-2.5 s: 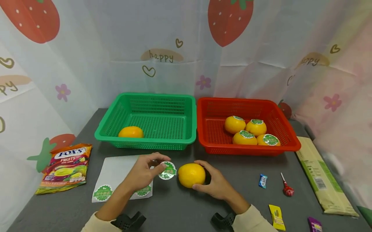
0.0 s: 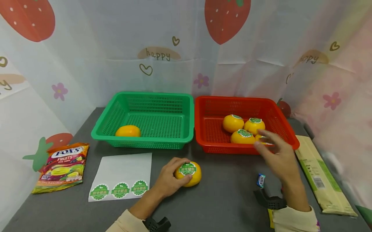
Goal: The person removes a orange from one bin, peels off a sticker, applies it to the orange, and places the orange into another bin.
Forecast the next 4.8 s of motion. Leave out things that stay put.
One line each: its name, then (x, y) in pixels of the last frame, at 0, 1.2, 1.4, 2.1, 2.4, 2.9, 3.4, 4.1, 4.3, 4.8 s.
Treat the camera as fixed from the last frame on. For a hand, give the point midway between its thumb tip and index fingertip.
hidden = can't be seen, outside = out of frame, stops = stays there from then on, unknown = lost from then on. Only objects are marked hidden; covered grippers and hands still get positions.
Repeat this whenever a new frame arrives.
orange: (189, 174) (221, 139) (223, 139) (217, 139) stops
round green and white sticker: (188, 169) (223, 136) (224, 137) (220, 137) stops
left hand: (189, 165) (220, 135) (220, 137) (164, 126) (119, 125) (108, 129) stops
right hand: (246, 136) (280, 139) (279, 139) (278, 140) (279, 140) (279, 133) (205, 97) (144, 124) (139, 127) (135, 128)

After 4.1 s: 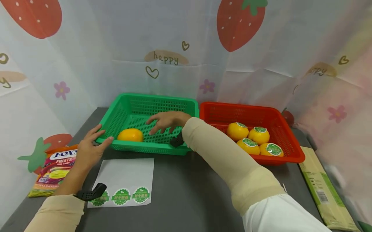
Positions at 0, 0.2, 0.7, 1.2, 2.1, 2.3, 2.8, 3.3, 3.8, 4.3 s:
orange: (130, 136) (130, 136) (130, 136) (129, 137) (176, 165) (187, 184) (187, 189) (187, 188) (186, 189) (185, 191)
round green and white sticker: (141, 195) (141, 195) (141, 195) (141, 195) (141, 195) (141, 195) (141, 195) (141, 194) (139, 186) (174, 186)
left hand: (112, 133) (112, 133) (112, 133) (112, 133) (112, 133) (111, 129) (143, 169) (143, 182) (140, 176) (171, 175)
right hand: (148, 128) (143, 130) (139, 131) (131, 134) (176, 158) (185, 176) (186, 182) stops

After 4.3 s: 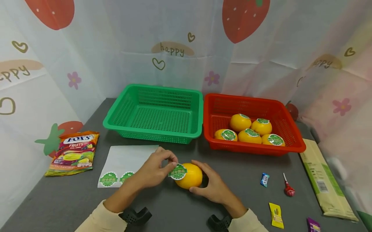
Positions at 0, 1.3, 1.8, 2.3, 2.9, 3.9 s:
orange: (188, 176) (190, 175) (189, 176) (190, 175) (190, 176) (222, 114)
round green and white sticker: (178, 171) (191, 172) (191, 171) (191, 171) (190, 172) (225, 109)
left hand: (175, 161) (191, 167) (187, 161) (187, 162) (193, 168) (222, 111)
right hand: (188, 170) (190, 167) (192, 164) (230, 145) (283, 141) (283, 142)

